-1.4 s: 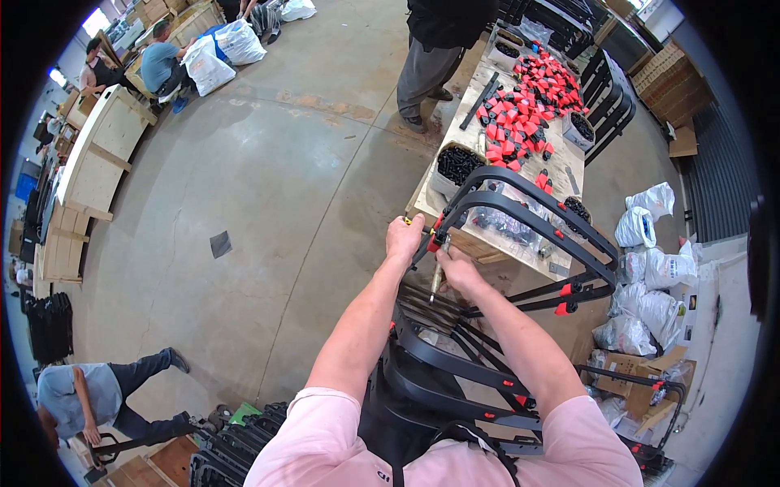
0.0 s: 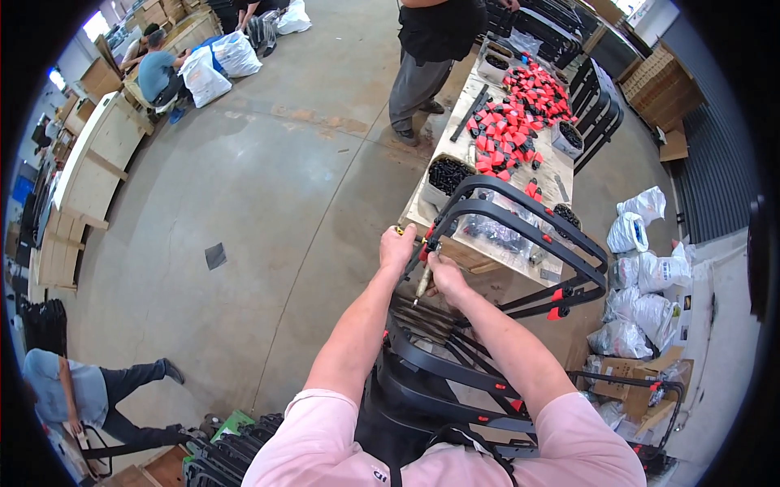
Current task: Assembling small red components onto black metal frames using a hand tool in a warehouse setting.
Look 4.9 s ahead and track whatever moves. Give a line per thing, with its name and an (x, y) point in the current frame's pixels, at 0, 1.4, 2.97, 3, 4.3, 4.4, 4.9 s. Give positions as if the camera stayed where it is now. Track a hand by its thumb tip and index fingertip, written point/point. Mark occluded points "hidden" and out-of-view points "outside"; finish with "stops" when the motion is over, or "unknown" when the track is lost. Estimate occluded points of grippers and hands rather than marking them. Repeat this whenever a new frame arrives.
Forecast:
metal ratchet wrench: (425, 278) (443, 268) (438, 274) (438, 274) (448, 269) (454, 268) (445, 268)
yellow and black T-handle wrench: (402, 231) (406, 231) (411, 227) (409, 227) (416, 222) (421, 222) (410, 228)
black metal frame with red clips: (517, 224) (526, 224) (509, 211) (507, 211) (513, 208) (522, 212) (525, 221)
left hand: (411, 226)/(406, 237) (414, 226)/(407, 238) (420, 225)/(414, 231) (420, 224)/(414, 230) (420, 223)/(415, 229) (430, 223)/(423, 230) (419, 224)/(417, 235)
right hand: (432, 251)/(427, 266) (438, 246)/(431, 262) (444, 244)/(438, 260) (445, 244)/(438, 260) (449, 240)/(440, 257) (454, 241)/(445, 252) (448, 246)/(435, 263)

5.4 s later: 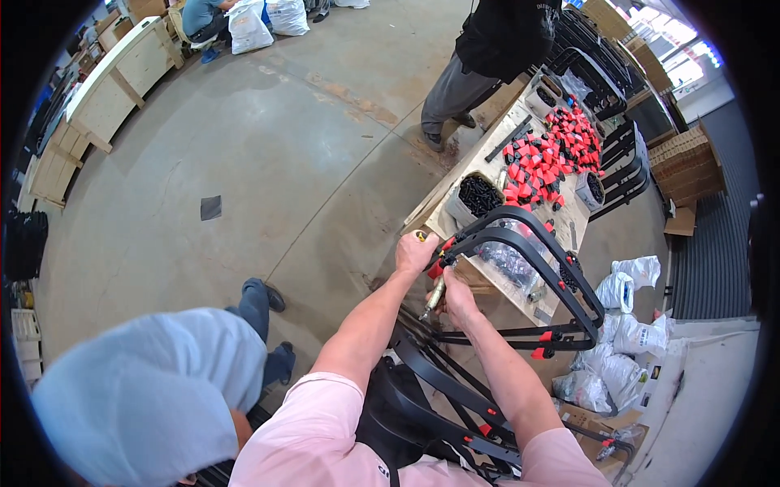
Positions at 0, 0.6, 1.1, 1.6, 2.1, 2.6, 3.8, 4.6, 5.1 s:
metal ratchet wrench: (436, 293) (445, 291) (442, 288) (431, 294) (481, 246) (531, 234) (519, 229) (515, 229) (524, 222)
yellow and black T-handle wrench: (422, 236) (425, 236) (419, 237) (409, 232) (409, 283) (411, 278) (377, 272) (400, 275) (401, 259)
black metal frame with red clips: (540, 262) (544, 264) (535, 267) (529, 264) (540, 274) (541, 286) (536, 281) (532, 282) (553, 285)
left hand: (431, 235)/(425, 247) (437, 235)/(431, 246) (432, 235)/(426, 244) (419, 230)/(412, 236) (425, 276)/(419, 259) (437, 264)/(421, 264) (421, 273)/(400, 272) (429, 265)/(418, 258) (399, 256)/(393, 241)
right hand: (449, 267)/(435, 282) (455, 265)/(442, 280) (453, 264)/(438, 277) (435, 272)/(429, 289) (488, 268)/(492, 267) (525, 241)/(526, 244) (515, 238)/(516, 239) (516, 241)/(515, 243) (520, 231)/(518, 232)

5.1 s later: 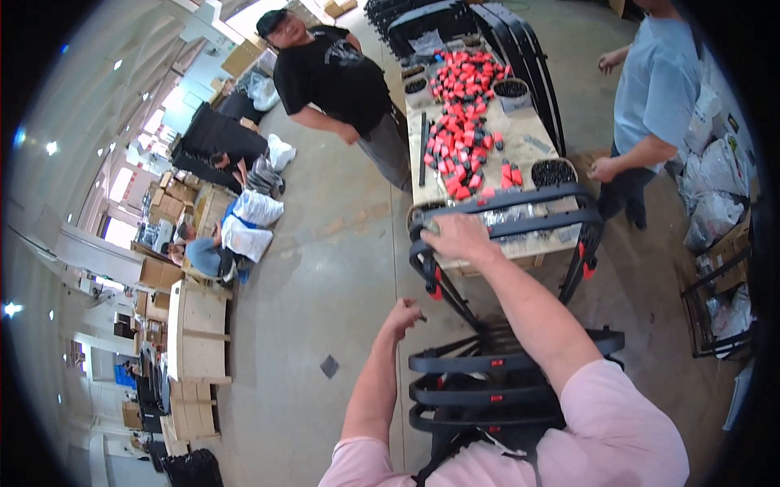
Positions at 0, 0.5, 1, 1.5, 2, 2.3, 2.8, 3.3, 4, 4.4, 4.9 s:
metal ratchet wrench: (430, 226) (418, 276) (469, 308) (461, 314) (455, 318) (454, 317) (456, 315) (451, 319) (453, 317) stops
yellow and black T-handle wrench: (429, 310) (416, 301) (416, 297) (420, 295) (422, 296) (420, 292) (422, 290) (424, 294) (430, 291) stops
black metal frame with red clips: (509, 229) (496, 237) stops
left hand: (422, 310)/(417, 303) (412, 291)/(417, 300) (417, 286)/(420, 296) (420, 285)/(422, 295) (421, 287)/(423, 294) (421, 283)/(422, 292) (423, 282)/(423, 290) (418, 283)/(425, 291) (422, 285)/(426, 295) (423, 286)/(423, 294) (426, 280)/(426, 289)
right hand: (427, 238)/(440, 233) (417, 284)/(430, 277) (455, 296)/(463, 300) (450, 303)/(458, 305) (445, 303)/(448, 304) (445, 303)/(448, 304) (446, 302)/(450, 304) (443, 296)/(447, 307) (448, 294)/(447, 320) (448, 293)/(449, 320) (451, 292)/(453, 315)

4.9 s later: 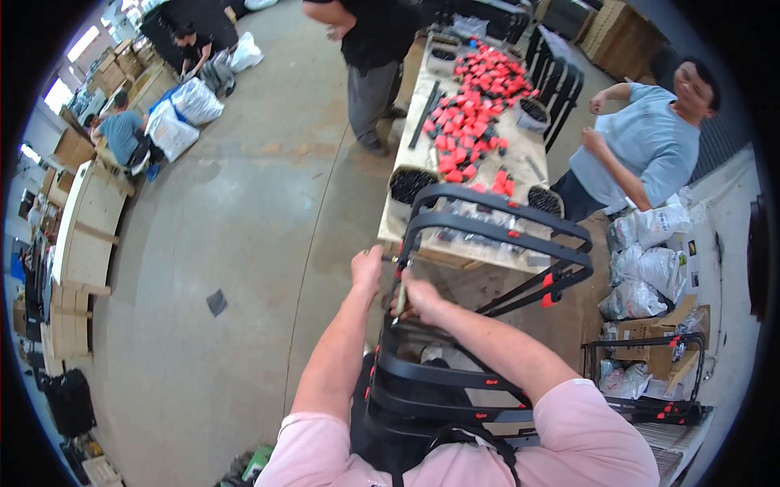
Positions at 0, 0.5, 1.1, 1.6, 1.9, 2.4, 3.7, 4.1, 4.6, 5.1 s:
metal ratchet wrench: (402, 295) (392, 264) (454, 206) (453, 212) (458, 206) (410, 260) (401, 302) stops
yellow and black T-handle wrench: (384, 258) (371, 301) (377, 292) (358, 291) (367, 292) (374, 310) (361, 275) (368, 262) stops
black metal frame with red clips: (497, 233) (484, 234) (522, 241) (531, 246) (530, 240) (502, 241) stops
left hand: (381, 247)/(378, 257) (385, 278)/(379, 270) (393, 275)/(379, 277) (394, 281)/(377, 290) (403, 268)/(386, 284) (400, 281)/(388, 283) (369, 272)/(365, 266) (371, 254)/(369, 258) (373, 256)/(372, 265) (374, 256)/(371, 257)
right hand: (406, 270)/(398, 294) (422, 281)/(433, 278) (455, 223)/(463, 219) (451, 226)/(458, 222) (456, 217)/(464, 218) (414, 270)/(425, 271) (396, 284)/(394, 301) stops

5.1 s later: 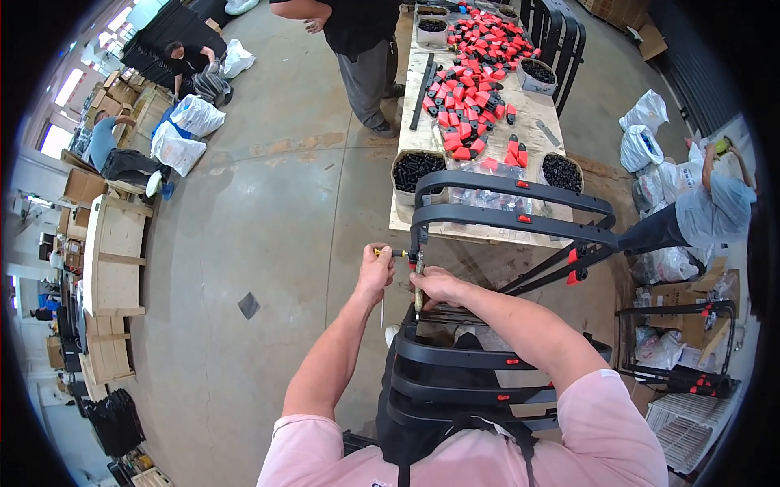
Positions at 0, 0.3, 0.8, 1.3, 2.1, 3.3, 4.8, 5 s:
metal ratchet wrench: (419, 289) (417, 291) (420, 289) (420, 286) (467, 183) (481, 269) (429, 262) (426, 262)
yellow and black T-handle wrench: (385, 253) (387, 255) (388, 251) (391, 250) (353, 246) (413, 280) (394, 227) (394, 228)
black metal frame with red clips: (514, 220) (514, 220) (514, 220) (514, 220) (554, 231) (513, 314) (476, 344) (476, 344)
left hand: (390, 247)/(388, 247) (387, 241)/(391, 250) (387, 243)/(391, 253) (388, 240)/(390, 252) (347, 229)/(348, 237) (417, 255)/(414, 269) (393, 218)/(393, 228) (394, 218)/(394, 228)
right hand: (411, 274)/(414, 289) (411, 273)/(412, 289) (412, 269)/(414, 286) (414, 270)/(414, 284) (472, 207)/(480, 209) (473, 257)/(479, 266) (423, 243)/(426, 251) (421, 245)/(423, 254)

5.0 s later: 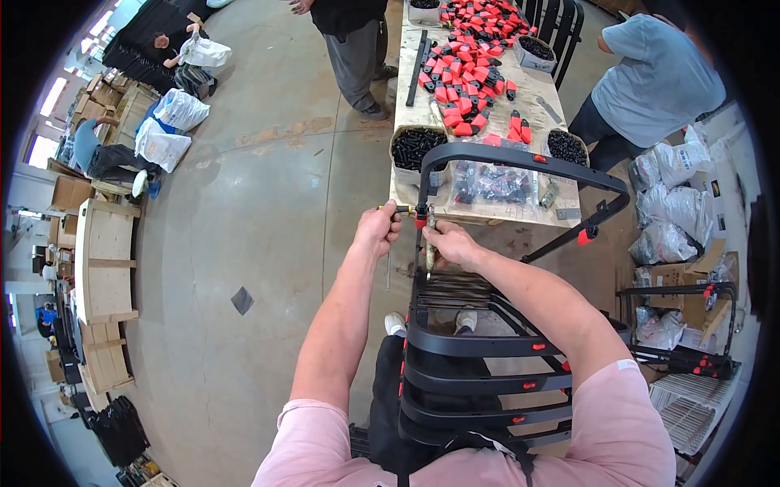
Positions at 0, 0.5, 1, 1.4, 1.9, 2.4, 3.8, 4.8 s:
right hand: (424, 228)/(427, 238) (422, 225)/(428, 231) (421, 224)/(425, 240) (423, 219)/(424, 238) (429, 213)/(421, 237) (425, 218)/(426, 240) (423, 217)/(423, 239) (428, 211)/(425, 234)

